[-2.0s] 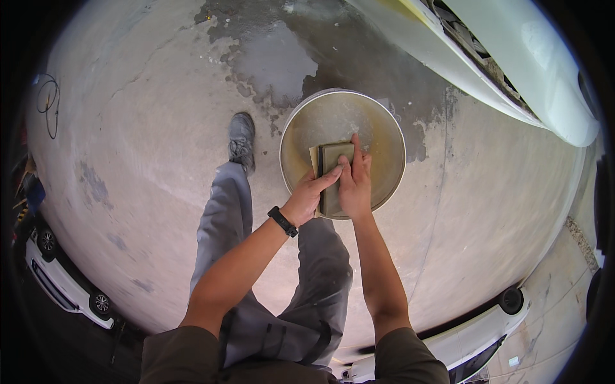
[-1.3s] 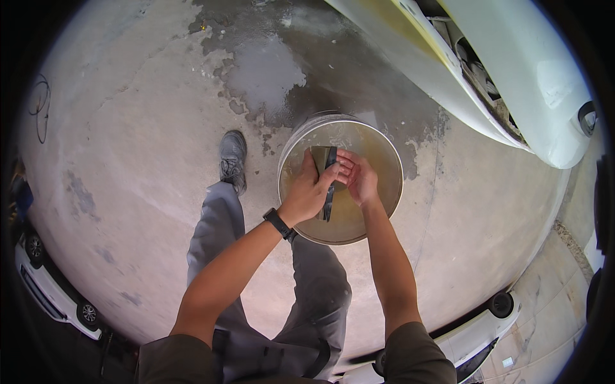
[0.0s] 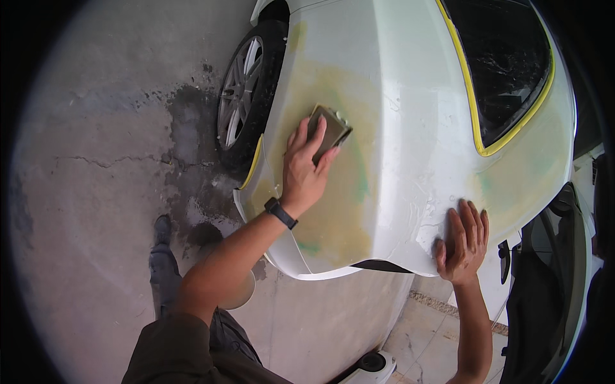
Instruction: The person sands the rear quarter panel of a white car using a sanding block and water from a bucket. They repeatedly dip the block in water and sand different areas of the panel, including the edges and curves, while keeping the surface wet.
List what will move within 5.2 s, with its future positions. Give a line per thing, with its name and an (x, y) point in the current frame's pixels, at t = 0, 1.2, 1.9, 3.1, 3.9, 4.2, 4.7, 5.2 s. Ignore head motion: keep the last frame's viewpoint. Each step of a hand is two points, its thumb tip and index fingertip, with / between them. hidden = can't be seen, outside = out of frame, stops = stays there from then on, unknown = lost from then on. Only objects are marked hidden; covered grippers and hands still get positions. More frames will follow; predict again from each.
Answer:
sanding block wrapped in olive sandpaper: (326, 132) (334, 85) (324, 123) (341, 84) (354, 54) (336, 57) (309, 142) (300, 60)
left hand: (334, 143)/(324, 112) (341, 91)/(328, 66) (333, 122)/(323, 93) (345, 122)/(345, 90) (358, 98)/(360, 62) (339, 100)/(333, 68) (319, 137)/(308, 110) (318, 98)/(307, 78)
right hand: (445, 240)/(455, 209) (444, 247)/(454, 219) (443, 247)/(453, 219) (444, 249)/(454, 221) (445, 256)/(457, 228) (446, 256)/(458, 226) stops

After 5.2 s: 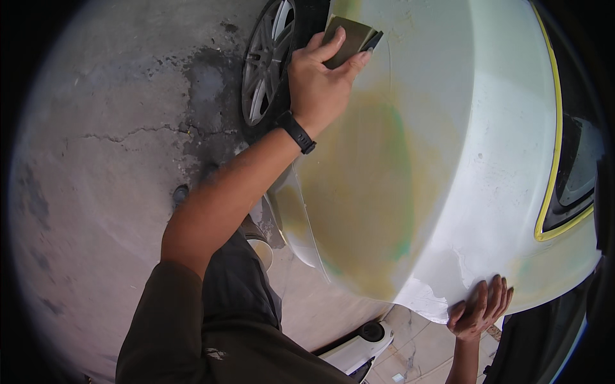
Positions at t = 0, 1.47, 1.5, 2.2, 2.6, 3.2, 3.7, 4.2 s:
sanding block wrapped in olive sandpaper: (347, 43) (337, 13) (335, 15) (334, 78) (378, 177) (473, 112) (419, 237) (421, 228)
left hand: (368, 101)/(355, 69) (348, 35)/(332, 14) (348, 42)/(331, 21) (346, 96)/(333, 66) (382, 174)/(388, 137) (443, 168)/(479, 136) (410, 228)/(441, 217) (421, 221)/(463, 207)

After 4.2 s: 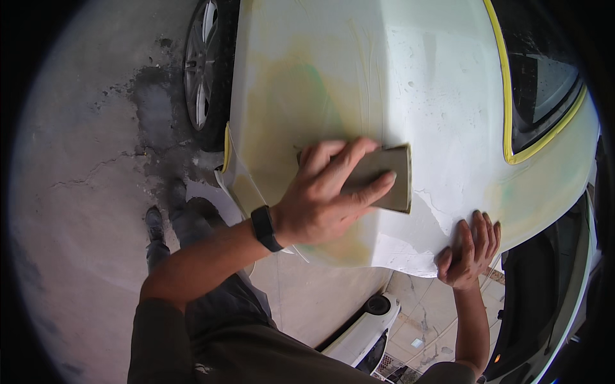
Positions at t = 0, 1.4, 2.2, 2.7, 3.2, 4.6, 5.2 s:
sanding block wrapped in olive sandpaper: (372, 179) (349, 151) (324, 191) (285, 73) (277, 179) (301, 144) (306, 4)
left hand: (372, 173)/(409, 143) (343, 164)/(356, 129) (330, 193)/(336, 161) (299, 129)/(280, 91) (289, 187)/(275, 157) (308, 153)/(298, 114) (325, 64)/(315, 27)
right hand: (451, 248)/(463, 220) (452, 250)/(465, 222) (453, 251)/(467, 222) (455, 254)/(471, 225) (459, 253)/(477, 222) (456, 252)/(471, 223) (454, 246)/(467, 217)

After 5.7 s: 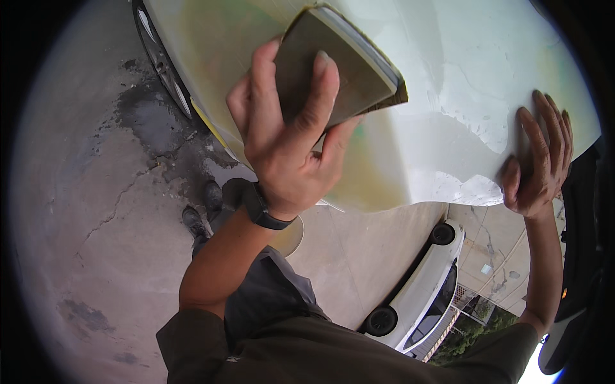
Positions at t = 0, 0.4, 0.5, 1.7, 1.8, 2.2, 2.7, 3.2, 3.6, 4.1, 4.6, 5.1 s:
sanding block wrapped in olive sandpaper: (332, 72) (335, 214) (304, 219) (263, 221) (262, 221) (331, 257) (400, 278) (170, 318) (168, 199) (241, 51) (267, 109) (306, 187)
left hand: (330, 91)/(317, 39) (329, 225)/(340, 213) (310, 230)/(294, 204) (238, 257)/(233, 244) (237, 263)/(235, 251) (255, 235)/(275, 228) (233, 68)/(287, 109) (294, 161)/(334, 186) (188, 76)/(232, 107) outside/(417, 5) outside outside
right hand: (520, 152)/(520, 106) (527, 148)/(538, 115) (515, 169)/(543, 162) (245, 225)/(245, 217) (253, 226)/(251, 217) (326, 258)/(324, 240) (381, 284)/(410, 276) (180, 312)/(195, 319) (180, 196)/(200, 212) (251, 40)/(259, 100) (278, 97)/(292, 154) (311, 161)/(313, 195)

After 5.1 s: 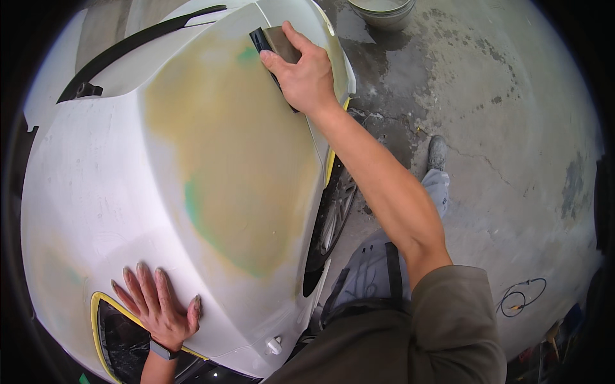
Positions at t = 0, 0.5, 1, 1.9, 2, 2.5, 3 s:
sanding block wrapped in olive sandpaper: (282, 60) (244, 169) (255, 47) (211, 114) (226, 16) (208, 198) (248, 69)
left hand: (190, 297)/(154, 267) (194, 301)/(159, 272) (195, 304)/(163, 276) (202, 308)/(170, 281) (203, 308)/(170, 281) (208, 308)/(177, 281) (194, 298)/(162, 267)
right hand: (258, 90)/(281, 42) (238, 157)/(253, 93) (235, 90)/(253, 35) (206, 112)/(209, 39) (208, 82)/(216, 16) (226, 208)/(191, 176) (231, 134)/(242, 72)

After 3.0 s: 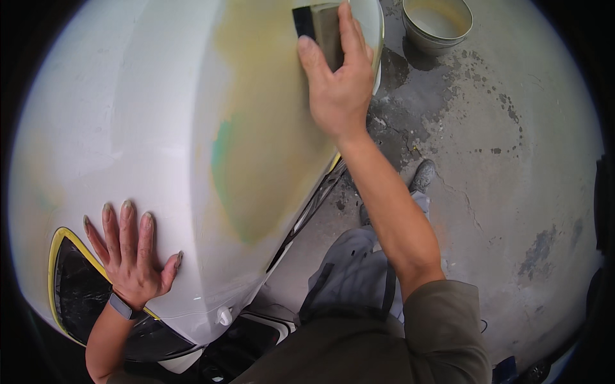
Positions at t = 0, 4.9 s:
sanding block wrapped in olive sandpaper: (324, 36) (259, 277)
right hand: (275, 90)/(316, 35) (258, 269)/(260, 269)

